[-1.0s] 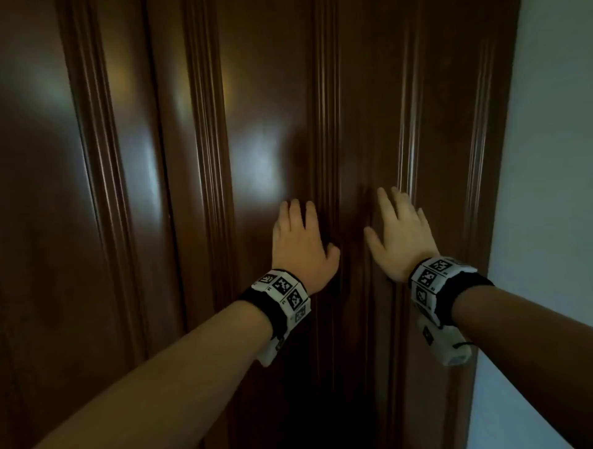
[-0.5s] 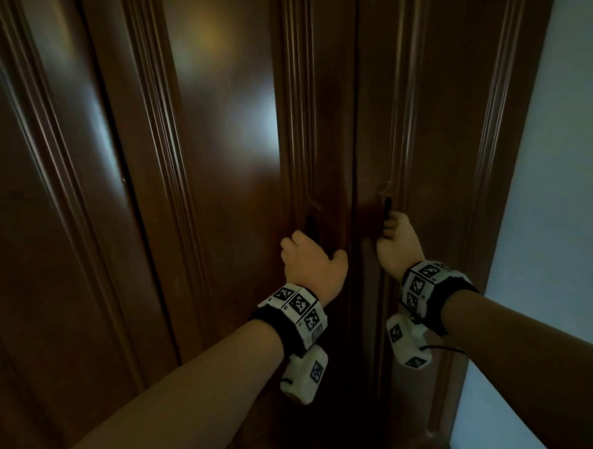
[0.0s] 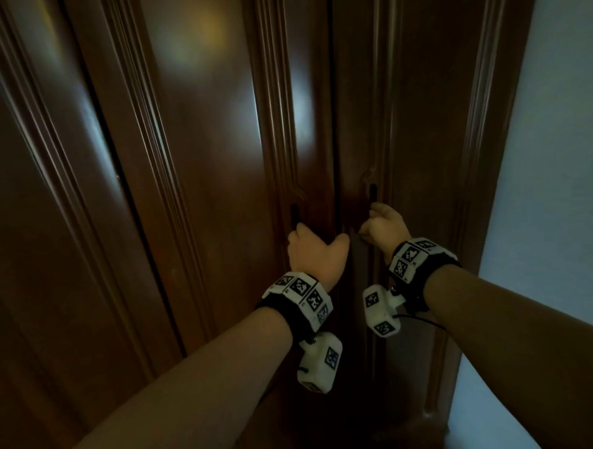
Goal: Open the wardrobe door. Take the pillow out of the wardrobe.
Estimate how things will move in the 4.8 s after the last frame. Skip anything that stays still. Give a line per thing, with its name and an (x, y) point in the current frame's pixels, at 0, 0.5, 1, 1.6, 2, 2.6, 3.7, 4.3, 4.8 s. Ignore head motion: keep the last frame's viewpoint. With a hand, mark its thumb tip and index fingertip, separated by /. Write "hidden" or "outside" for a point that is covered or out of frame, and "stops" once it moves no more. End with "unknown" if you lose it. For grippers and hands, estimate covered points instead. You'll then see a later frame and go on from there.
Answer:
dark wooden wardrobe door: (233, 199) (234, 205) (207, 193) (126, 211) (85, 200) stops
dark wooden wardrobe door: (417, 199) (420, 207) (486, 180) (527, 189) (547, 172) stops
blue plaid pillow: hidden hidden hidden hidden hidden hidden hidden (290, 148) (300, 161)
left hand: (344, 233)/(300, 220) (346, 243)/(295, 237) (307, 292)/(245, 286) (183, 361)/outside (263, 375)/(168, 313) (276, 299)/(242, 276) (272, 184)/(239, 169) (280, 172)/(257, 151) (301, 163)/(282, 134)
right hand: (362, 234)/(373, 207) (366, 230)/(391, 212) (469, 251)/(509, 237) outside outside (374, 262)/(375, 264) (294, 168)/(293, 143) (302, 135)/(304, 141) (331, 136)/(335, 138)

